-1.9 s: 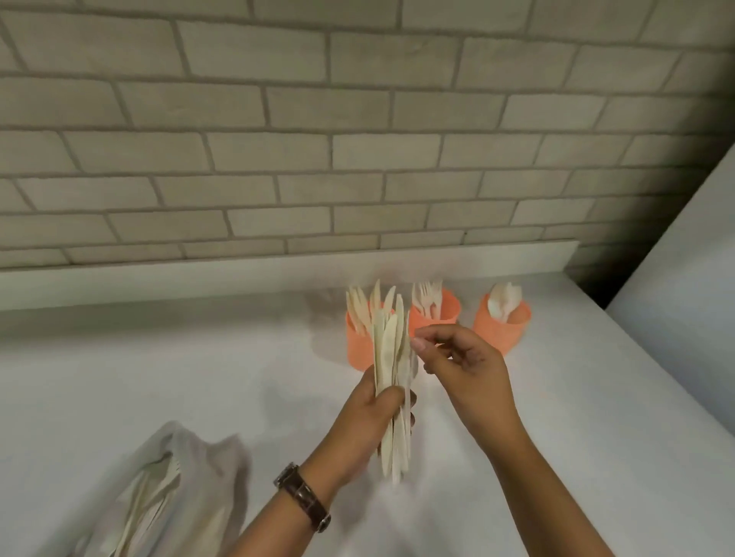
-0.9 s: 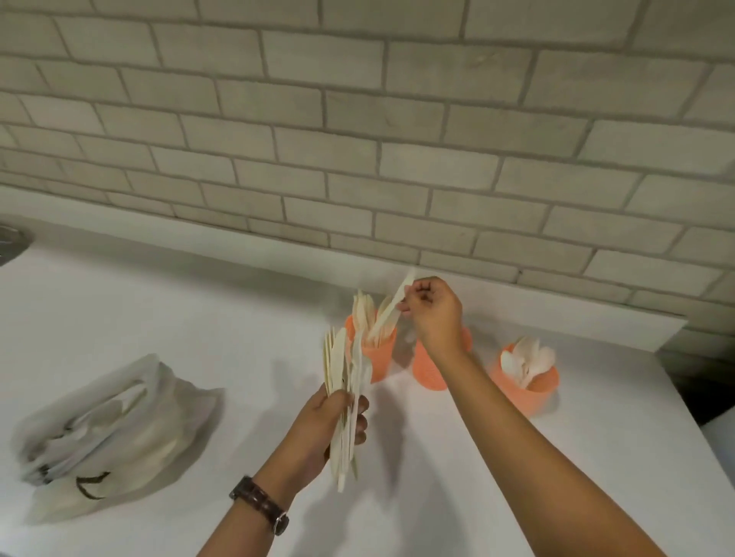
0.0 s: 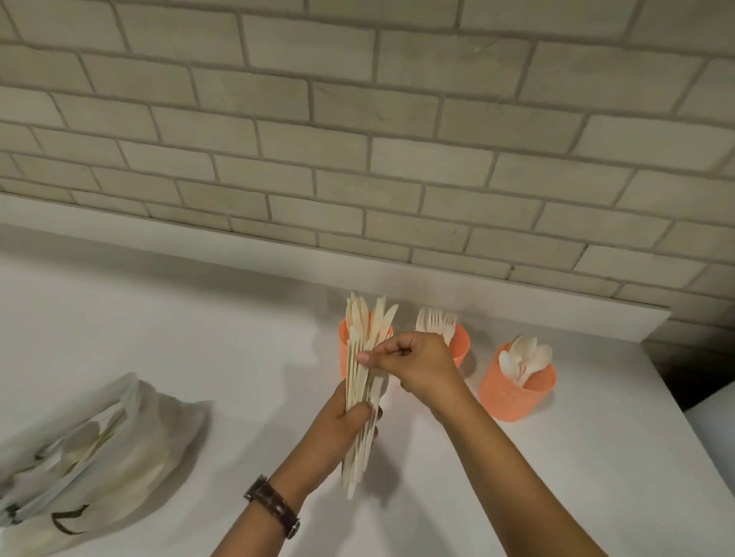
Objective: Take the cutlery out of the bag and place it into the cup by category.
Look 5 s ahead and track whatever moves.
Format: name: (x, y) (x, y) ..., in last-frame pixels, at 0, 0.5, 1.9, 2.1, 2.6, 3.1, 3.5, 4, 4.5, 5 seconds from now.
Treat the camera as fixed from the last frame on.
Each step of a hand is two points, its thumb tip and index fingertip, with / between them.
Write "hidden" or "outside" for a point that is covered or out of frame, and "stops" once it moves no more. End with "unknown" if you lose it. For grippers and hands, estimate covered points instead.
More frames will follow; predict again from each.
bunch of plastic cutlery, mostly knives: (361, 408) (331, 382) (390, 406) (405, 406) (386, 380) (367, 376) (427, 398) (427, 406) (399, 399) (383, 380)
cream plastic knife: (362, 385) (344, 332) hidden hidden hidden hidden hidden hidden hidden hidden
small bunch of white plastic forks: hidden hidden (409, 391) (428, 396) (459, 315) (438, 334) stops
white plastic spoon: hidden hidden hidden hidden (393, 384) (378, 381) (442, 407) (576, 333) hidden hidden
left hand: (372, 407)/(384, 381) (347, 383)/(352, 364) (403, 399)/(409, 374) (425, 398)/(427, 376) (406, 364)/(408, 354) (387, 361)/(392, 357) (458, 388)/(457, 395) (448, 395)/(464, 399) (421, 406)/(451, 399) (393, 398)/(397, 394)
right hand: (356, 356)/(369, 358) (349, 286)/(357, 297) (419, 373)/(422, 384) (439, 373)/(440, 383) (478, 298)/(486, 305) (466, 333)/(465, 310) (452, 371)/(452, 385) (599, 306)/(599, 313) (483, 359)/(486, 338) (421, 397)/(410, 401)

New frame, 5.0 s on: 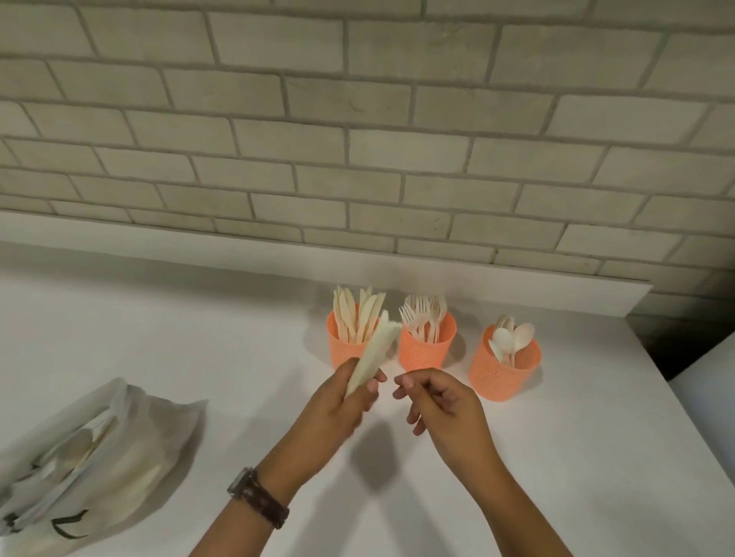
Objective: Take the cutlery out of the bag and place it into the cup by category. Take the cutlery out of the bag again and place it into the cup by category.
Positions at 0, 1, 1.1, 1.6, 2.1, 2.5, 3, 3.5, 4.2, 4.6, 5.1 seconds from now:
translucent plastic bag: (92, 465) (92, 465) (92, 465) (92, 465) (92, 465) (27, 467) (24, 440) (48, 448) (80, 458) (104, 456) (120, 448)
bunch of plastic cutlery, mostly knives: (367, 365) (340, 280) (350, 292) (351, 321) hidden hidden hidden hidden hidden hidden hidden
bunch of plastic spoons and forks: hidden hidden hidden hidden hidden hidden hidden (121, 426) (125, 441) (102, 441) (35, 398)
left hand: (378, 382)/(382, 378) (351, 275)/(353, 292) (358, 291)/(351, 300) (330, 322)/(320, 300) (60, 416)/(71, 414) (53, 479)/(98, 460) (9, 483)/(16, 506) (77, 435)/(100, 417) (110, 455)/(107, 431) (88, 446)/(101, 420) (58, 411)/(43, 415)
right hand: (407, 380)/(396, 385) (495, 414)/(485, 418) (500, 418)/(491, 421) (440, 414)/(431, 419) (193, 423)/(210, 429) (128, 433)/(91, 422) (128, 405)/(114, 346) (111, 440)/(88, 365) (102, 446)/(81, 374) (126, 433)/(115, 365) (140, 410)/(123, 354)

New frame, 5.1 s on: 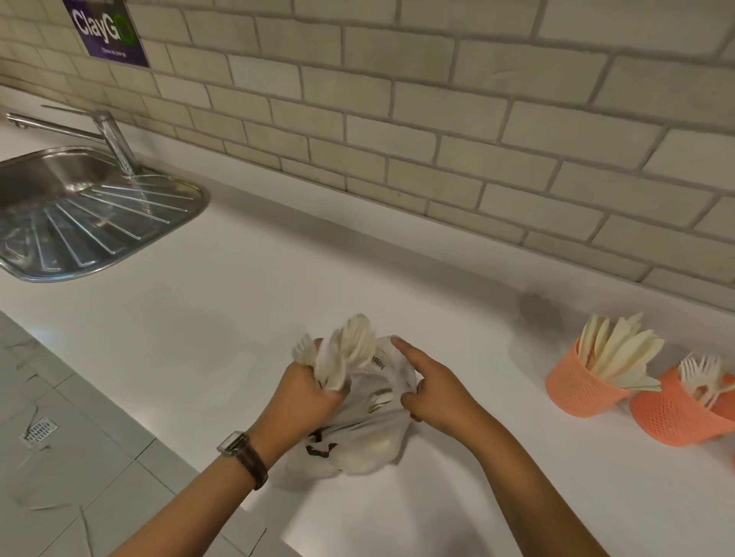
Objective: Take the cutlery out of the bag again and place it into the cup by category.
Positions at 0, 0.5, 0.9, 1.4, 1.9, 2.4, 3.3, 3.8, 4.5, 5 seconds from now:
translucent plastic bag: (362, 416) (361, 393) stops
bunch of plastic spoons and forks: (335, 358) (323, 312) (546, 398) outside outside outside outside outside outside outside
left hand: (347, 375)/(345, 377) (340, 292)/(344, 277) (571, 389)/(585, 406) outside outside outside outside outside outside outside
right hand: (405, 394)/(389, 332) (423, 375)/(424, 341) (594, 428)/(596, 440) outside outside outside outside outside outside outside

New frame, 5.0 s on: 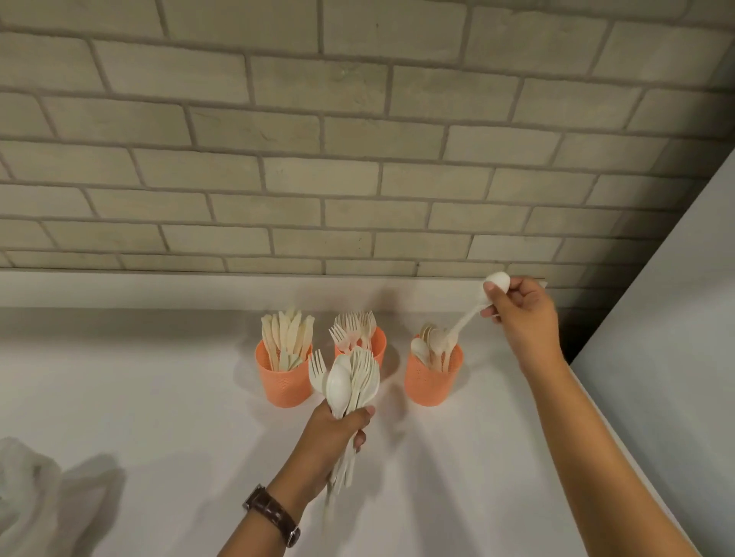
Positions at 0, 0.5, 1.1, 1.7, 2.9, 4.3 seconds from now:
bunch of plastic spoons and forks: (346, 413) (351, 407) (346, 402) (342, 401) (348, 398) (336, 402)
white plastic spoon: (339, 402) (350, 398) (360, 379) (443, 348) hidden hidden
white plastic spoon: hidden hidden hidden (339, 381) (467, 321) hidden
small bunch of white plastic forks: hidden hidden hidden hidden (355, 381) (363, 403)
left hand: (373, 410)/(371, 399) (377, 406)/(373, 387) (367, 403)/(358, 368) (362, 408)/(365, 391) (371, 392)/(375, 396) (354, 383)/(359, 361)
right hand: (488, 283)/(492, 284) (370, 371)/(373, 357) (370, 365)/(367, 363) (456, 327)/(461, 302) (495, 286)/(487, 284) (363, 371)/(354, 372)

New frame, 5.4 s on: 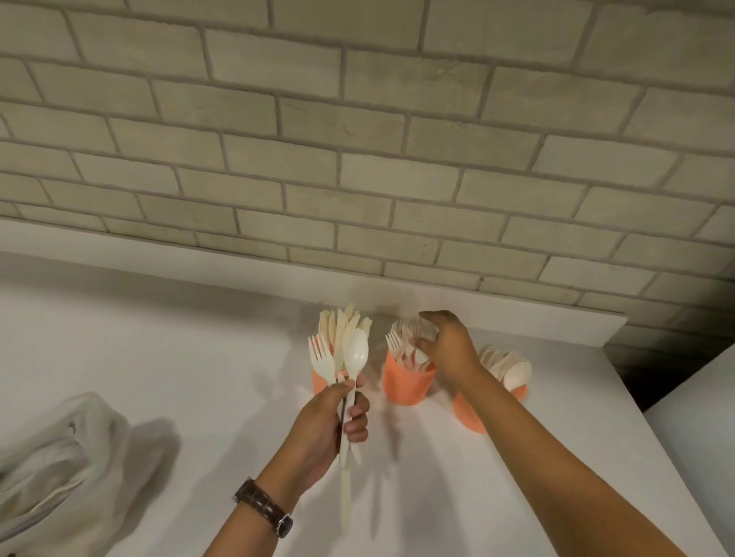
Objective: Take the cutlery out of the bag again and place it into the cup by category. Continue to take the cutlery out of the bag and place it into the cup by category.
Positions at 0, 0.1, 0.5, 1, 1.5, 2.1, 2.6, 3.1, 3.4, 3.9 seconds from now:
bunch of plastic spoons and forks: (346, 396) (346, 397) (376, 419) (406, 433) (394, 423) (404, 451) hidden hidden hidden hidden
small bunch of white plastic forks: (420, 347) (421, 348) (435, 354) (435, 354) (435, 354) hidden hidden hidden hidden hidden
white plastic spoon: (353, 379) (352, 380) (396, 393) (467, 398) (504, 378) hidden hidden hidden hidden hidden
white plastic fork: (333, 385) (334, 386) (373, 402) (406, 424) (393, 412) (410, 421) (444, 328) (436, 357) (436, 357) hidden
cream plastic knife: (346, 465) (347, 466) (370, 470) (402, 481) (396, 465) (400, 481) (344, 441) (316, 303) hidden hidden
left hand: (354, 382)/(363, 385) (354, 387)/(365, 386) (390, 407)/(410, 406) (420, 417)/(453, 422) (407, 405)/(438, 394) (426, 419)/(446, 422) (355, 390)/(374, 377) (307, 271)/(318, 266) (316, 343)/(305, 325) (44, 462)/(63, 455)
right hand: (412, 340)/(420, 318) (415, 343)/(428, 312) (414, 377)/(415, 368) (495, 370)/(498, 364) (521, 368)/(529, 345) (407, 376)/(408, 360) (456, 307)/(457, 303) (432, 364)/(430, 346) (397, 410)/(390, 399) (168, 470)/(193, 472)

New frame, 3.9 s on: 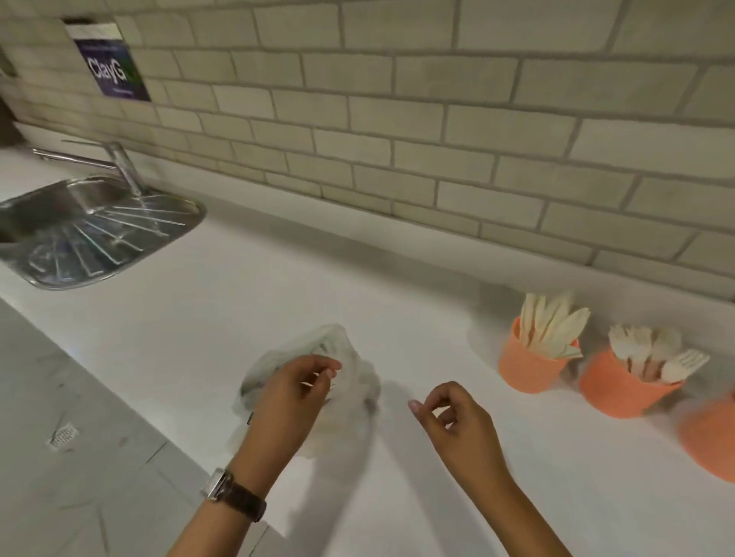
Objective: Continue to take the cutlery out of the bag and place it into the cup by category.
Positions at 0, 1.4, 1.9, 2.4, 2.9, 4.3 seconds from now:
translucent plastic bag: (322, 390) (298, 400) (311, 395) (305, 393) (334, 387) (346, 390)
bunch of plastic spoons and forks: hidden (332, 397) (333, 385) (314, 377) (300, 369) (709, 485)
left hand: (328, 370)/(343, 369) (320, 409)/(321, 400) (314, 398)/(316, 385) (302, 381)/(314, 360) (306, 383)/(319, 358) (732, 520)/outside
right hand: (409, 405)/(428, 414) (339, 381)/(335, 335) (361, 373)/(347, 343) (344, 364)/(334, 361) (370, 367)/(358, 355) outside

